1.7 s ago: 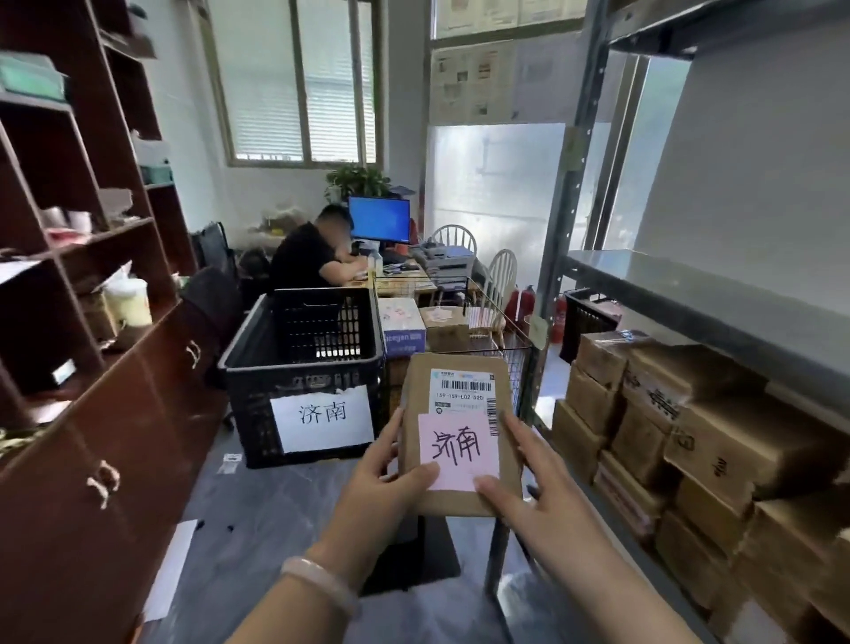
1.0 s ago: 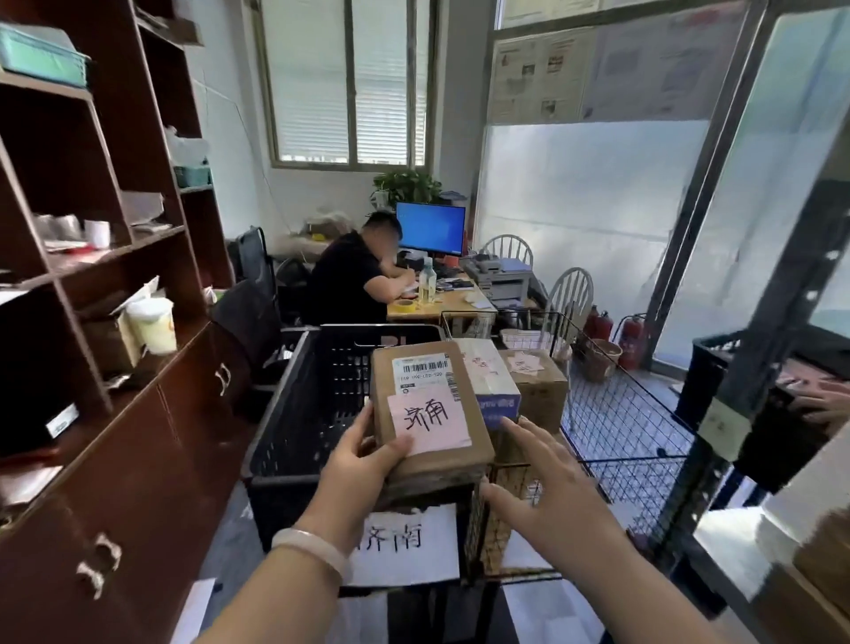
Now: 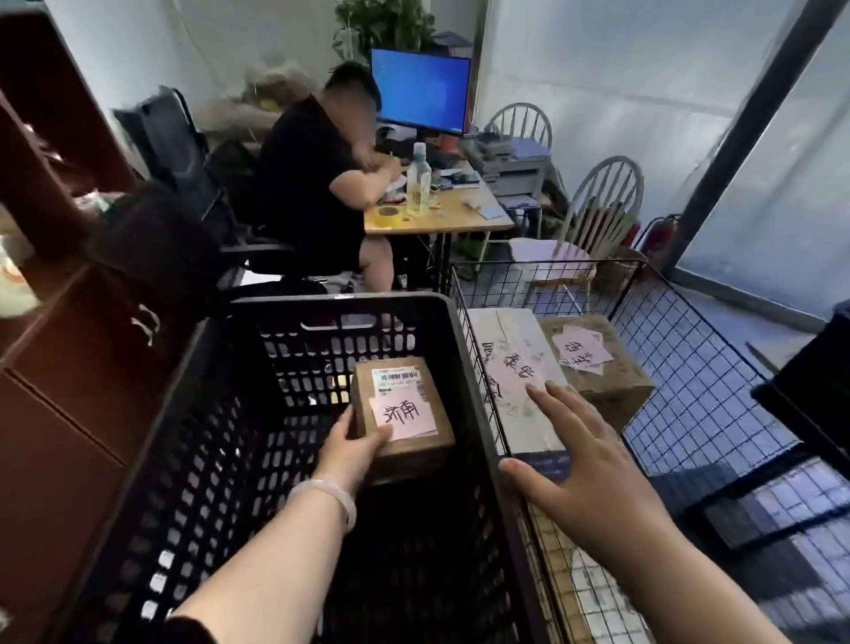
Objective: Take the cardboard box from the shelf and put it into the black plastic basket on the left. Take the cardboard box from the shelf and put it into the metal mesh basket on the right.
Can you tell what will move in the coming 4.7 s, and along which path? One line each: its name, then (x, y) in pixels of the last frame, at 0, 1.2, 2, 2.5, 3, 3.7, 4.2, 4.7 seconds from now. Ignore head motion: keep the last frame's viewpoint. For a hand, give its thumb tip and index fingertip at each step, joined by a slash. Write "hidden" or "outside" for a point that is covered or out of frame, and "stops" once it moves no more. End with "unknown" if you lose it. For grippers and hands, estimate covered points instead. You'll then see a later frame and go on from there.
small cardboard box with pink note: (401, 414) (400, 445) stops
left hand: (397, 429)/(364, 405) outside/(723, 530) unknown
right hand: (502, 463)/(529, 374) outside unknown

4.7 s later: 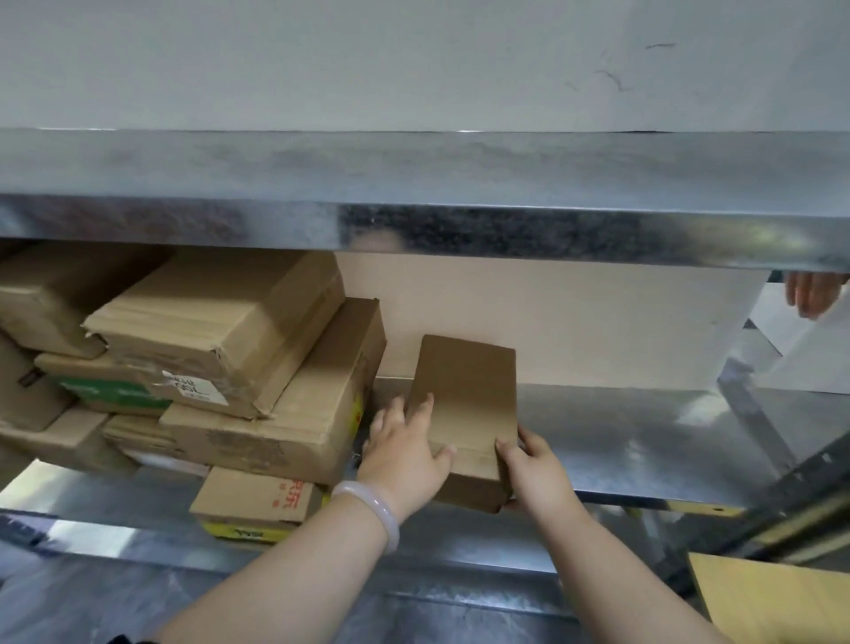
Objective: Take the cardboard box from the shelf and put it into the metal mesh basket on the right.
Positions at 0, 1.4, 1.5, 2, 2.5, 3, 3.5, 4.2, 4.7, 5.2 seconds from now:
oblong cardboard box with pink note: (464, 418) outside outside outside outside outside outside outside outside outside

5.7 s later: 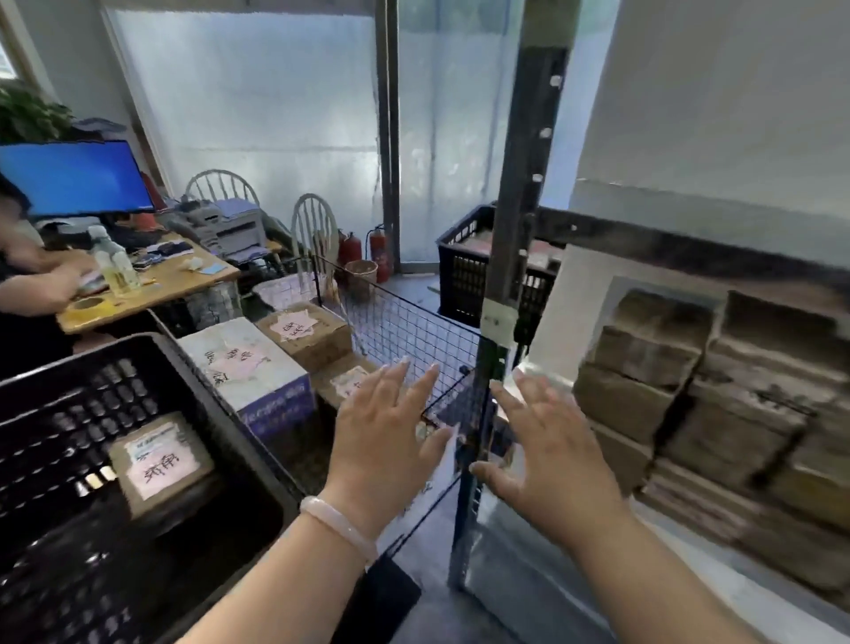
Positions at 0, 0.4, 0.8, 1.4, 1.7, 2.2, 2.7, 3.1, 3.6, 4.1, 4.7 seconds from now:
left hand: (451, 422)/(430, 356) outside unknown
right hand: (470, 458)/(493, 372) outside unknown

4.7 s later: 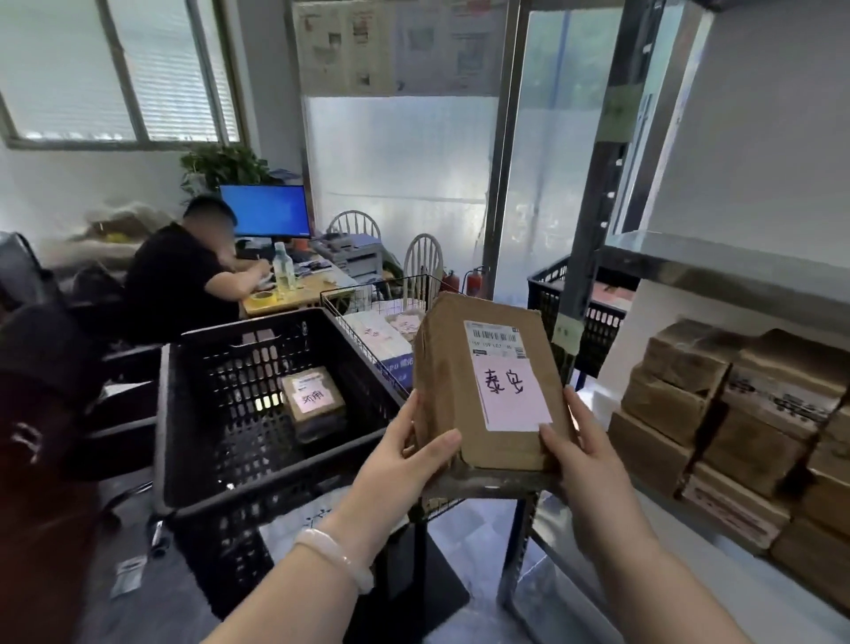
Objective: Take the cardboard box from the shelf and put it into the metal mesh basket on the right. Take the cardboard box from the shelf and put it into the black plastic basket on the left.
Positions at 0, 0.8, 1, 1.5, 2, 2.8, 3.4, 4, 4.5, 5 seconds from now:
cardboard box with 705 sticker and pink note: (491, 396) (456, 340) (448, 359) (449, 351) stops
left hand: (460, 434)/(422, 383) (416, 332)/(408, 311) (415, 336)/(409, 317) (437, 336)/(426, 308) (513, 350)/(509, 304) outside unknown
right hand: (538, 424)/(563, 383) (473, 320)/(477, 303) (466, 337)/(467, 322) (463, 334)/(465, 315) (519, 367)/(542, 320) outside unknown

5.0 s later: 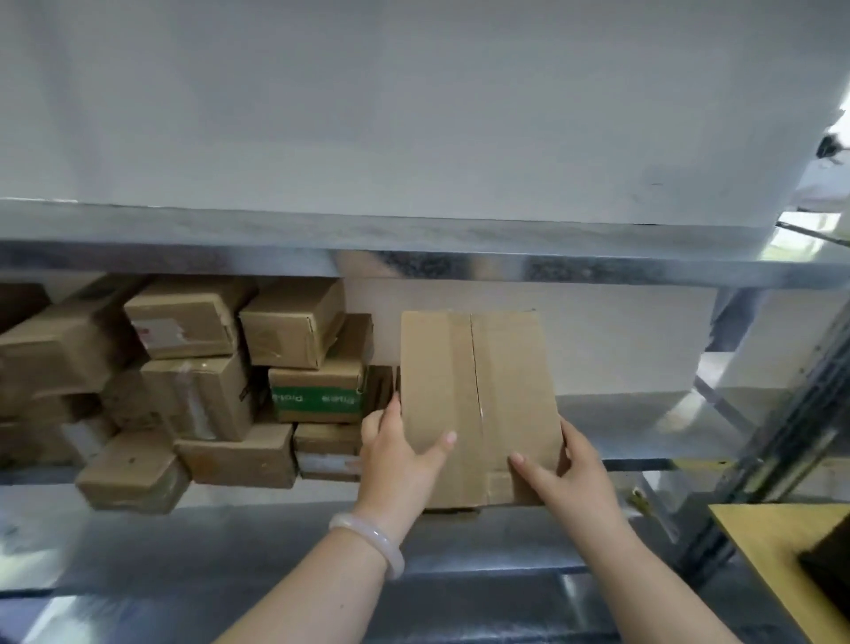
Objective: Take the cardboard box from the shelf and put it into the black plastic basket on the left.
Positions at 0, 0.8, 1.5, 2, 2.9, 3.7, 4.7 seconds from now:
wide cardboard box with yellow-red tape and pink note: (478, 405) (82, 591) outside hidden hidden hidden hidden
left hand: (449, 430)/(389, 386) outside unknown
right hand: (507, 456)/(533, 416) (237, 485)/(241, 485) outside unknown

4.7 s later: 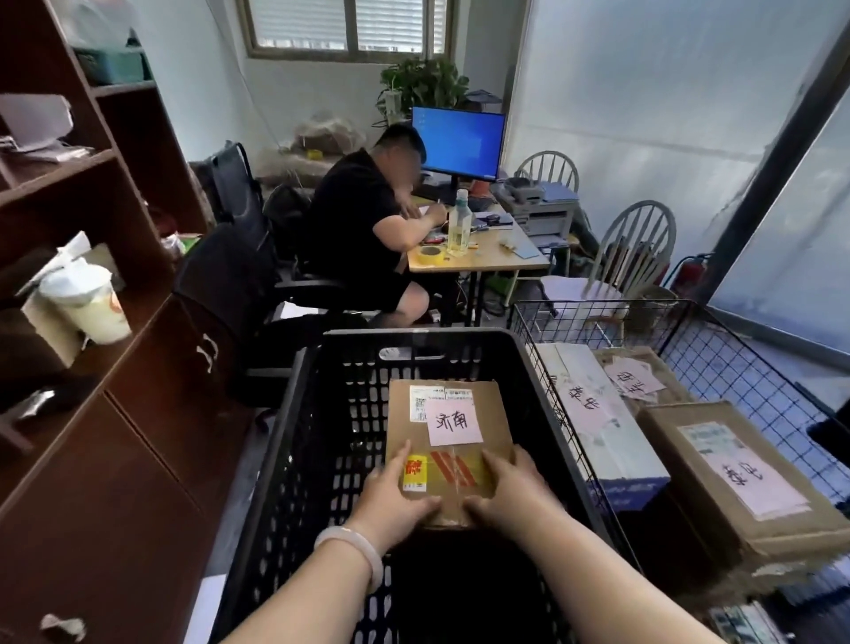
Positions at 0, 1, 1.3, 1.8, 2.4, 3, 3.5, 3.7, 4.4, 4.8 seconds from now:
left hand: (439, 500)/(406, 438) (588, 568)/(575, 460) outside unknown
right hand: (458, 494)/(481, 441) (599, 622)/(657, 508) outside unknown

